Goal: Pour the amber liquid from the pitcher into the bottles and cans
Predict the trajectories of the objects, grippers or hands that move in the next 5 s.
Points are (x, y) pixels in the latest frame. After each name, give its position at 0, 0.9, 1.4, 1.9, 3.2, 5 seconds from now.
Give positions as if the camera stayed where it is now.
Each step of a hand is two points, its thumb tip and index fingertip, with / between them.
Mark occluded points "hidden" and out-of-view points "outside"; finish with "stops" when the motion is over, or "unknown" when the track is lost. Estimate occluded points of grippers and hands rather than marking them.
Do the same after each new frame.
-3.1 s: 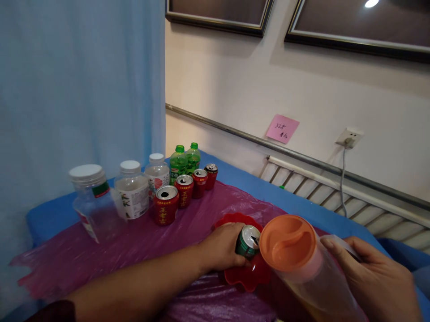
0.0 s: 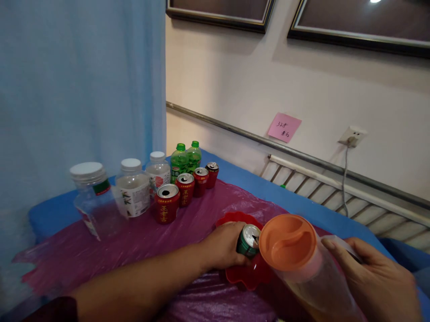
clear pitcher with orange lid: (310, 272) (313, 249) (314, 240) stops
green drink can: (249, 241) (244, 235) (243, 226) (245, 224) (394, 300) (360, 247)
left hand: (251, 270)/(257, 239) (246, 256)/(252, 228) (251, 241)/(251, 213) (252, 241)/(252, 212) (255, 237)/(257, 214) (254, 220)/(258, 208)

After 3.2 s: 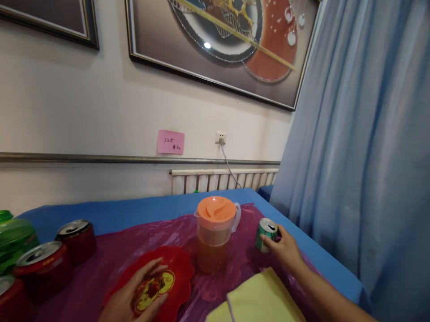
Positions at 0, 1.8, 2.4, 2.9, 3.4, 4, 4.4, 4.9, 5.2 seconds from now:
green drink can: (266, 235) (253, 214) (253, 214) (253, 214) (253, 214) (253, 214) (253, 214) (253, 214) hidden
red drink can: (8, 302) (8, 302) (8, 302) outside outside (164, 285) (148, 272) (154, 280) (152, 280)
left hand: (162, 291)/(162, 260) (144, 281)/(147, 261) (104, 266)/(105, 250) outside outside (158, 317)/(170, 259) (152, 285)/(143, 255) (154, 300)/(152, 265) (154, 300)/(150, 265)
right hand: (261, 235)/(266, 228) outside outside outside outside outside/(168, 278) (246, 221)/(247, 216) unknown

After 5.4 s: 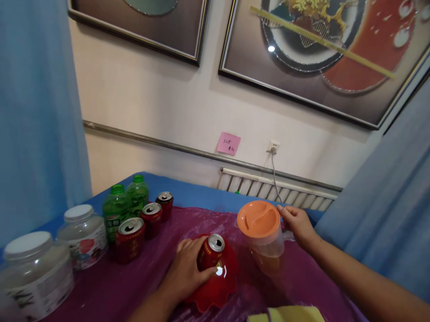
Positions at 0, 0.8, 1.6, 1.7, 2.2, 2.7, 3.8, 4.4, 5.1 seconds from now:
clear pitcher with orange lid: (261, 239) (262, 244) stops
left hand: (214, 267)/(212, 239) (214, 277)/(215, 243) (216, 282)/(217, 245) (216, 281)/(218, 244) (216, 283)/(218, 245) stops

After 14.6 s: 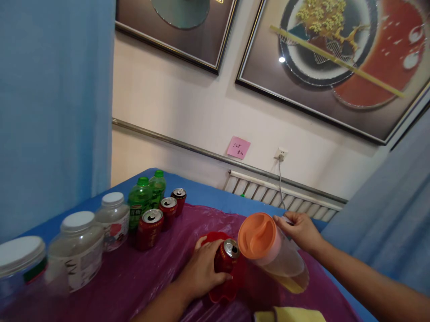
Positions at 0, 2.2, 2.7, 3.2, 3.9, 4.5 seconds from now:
clear pitcher with orange lid: (273, 252) (267, 248) (270, 241) (274, 242) (281, 242) (281, 242)
right hand: (273, 217)/(293, 228) (278, 215)/(291, 231) (294, 222)/(296, 236) unknown

